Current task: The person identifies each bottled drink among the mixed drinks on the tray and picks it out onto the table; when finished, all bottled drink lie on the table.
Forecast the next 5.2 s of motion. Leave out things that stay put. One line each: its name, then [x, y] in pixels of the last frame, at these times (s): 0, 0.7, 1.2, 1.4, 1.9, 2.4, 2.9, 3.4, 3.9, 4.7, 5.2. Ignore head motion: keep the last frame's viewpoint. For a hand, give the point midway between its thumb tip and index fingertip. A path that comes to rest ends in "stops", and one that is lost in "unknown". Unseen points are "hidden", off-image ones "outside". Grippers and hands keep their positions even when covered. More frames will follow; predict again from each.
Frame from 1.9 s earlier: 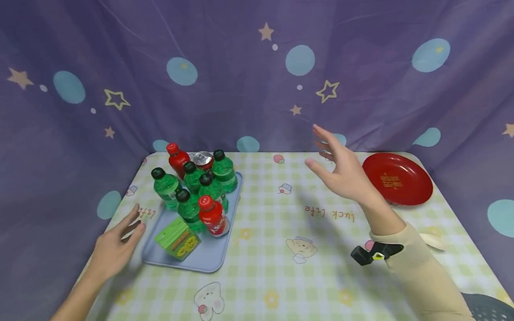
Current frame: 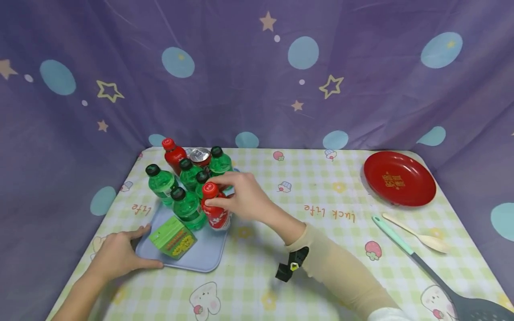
small red bottle with red cap: [216, 207] [261, 158] [265, 153] [262, 152] [262, 152] [262, 152] [263, 152] [258, 149] stops
right hand: [200, 194] [248, 143] [252, 137] [251, 136] [251, 136] [253, 137] [252, 135] [236, 123] [213, 141] [210, 161] [213, 161]

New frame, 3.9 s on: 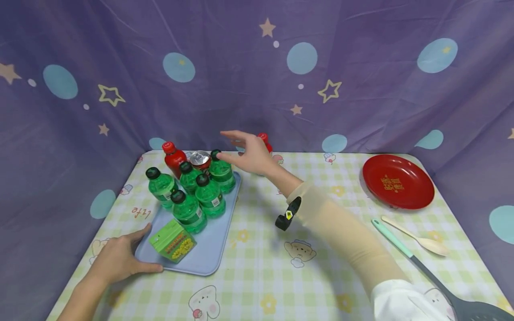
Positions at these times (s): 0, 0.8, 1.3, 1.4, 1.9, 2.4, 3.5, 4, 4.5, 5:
green soda bottle with black cap: [221, 172] [221, 170] [222, 171] [223, 170] [237, 163] [263, 162] [294, 154] stops
right hand: [214, 145] [210, 164] [213, 164] [213, 163] [228, 157] [254, 158] [286, 148] stops

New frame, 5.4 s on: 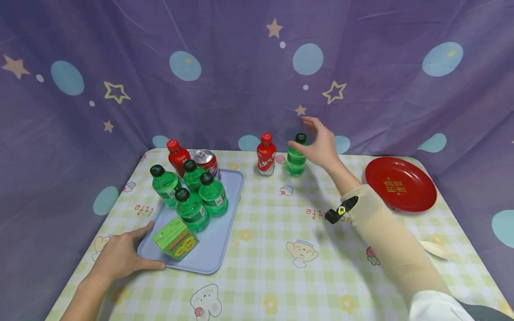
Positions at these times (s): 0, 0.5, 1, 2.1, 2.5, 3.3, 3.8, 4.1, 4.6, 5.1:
green soda bottle with black cap: [212, 194] [212, 194] [212, 194] [212, 194] [212, 194] [212, 194] [216, 190] [230, 177] [273, 157] [311, 143]
right hand: [290, 131] [266, 119] [233, 135] [203, 183] [202, 186] [202, 189] [206, 183] [219, 172] [264, 150] [303, 135]

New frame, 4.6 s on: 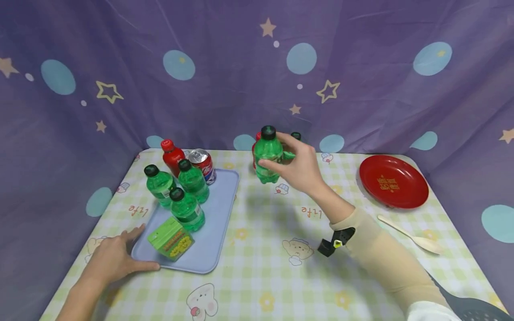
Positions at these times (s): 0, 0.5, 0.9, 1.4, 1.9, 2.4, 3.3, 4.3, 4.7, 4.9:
green soda bottle with black cap: [268, 155] [306, 141] [326, 138] [329, 143] [319, 147] [314, 151] stops
right hand: [258, 148] [297, 134] [318, 129] [322, 133] [314, 139] [309, 142] [309, 145] [313, 121] [286, 110] [265, 119]

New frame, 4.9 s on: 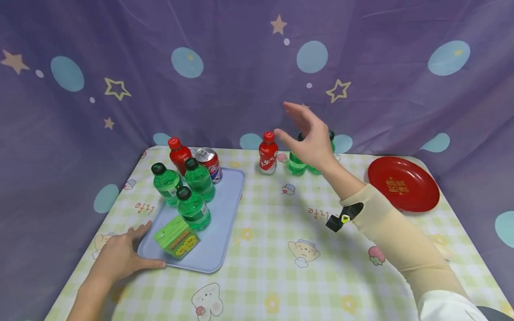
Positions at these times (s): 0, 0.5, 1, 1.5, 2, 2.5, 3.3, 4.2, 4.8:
green soda bottle with black cap: [193, 209] [193, 209] [193, 209] [193, 209] [193, 209] [192, 209] [200, 204] [253, 186] [284, 183]
right hand: [274, 119] [225, 146] [199, 170] [187, 189] [181, 197] [180, 201] [190, 197] [245, 179] [276, 174]

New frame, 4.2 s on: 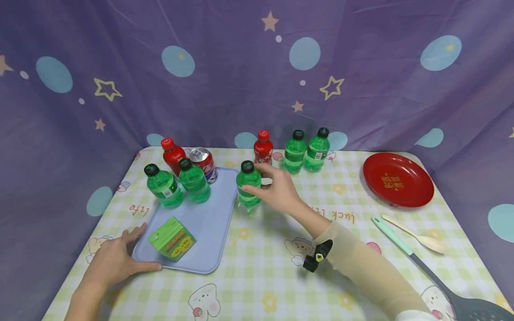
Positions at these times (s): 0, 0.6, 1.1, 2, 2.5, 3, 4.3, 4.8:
green soda bottle with black cap: [249, 185] [279, 182] [307, 177] [345, 165] [349, 154] [348, 150] stops
right hand: [240, 178] [271, 173] [302, 169] [341, 155] [347, 143] [345, 141] [342, 143] [341, 141]

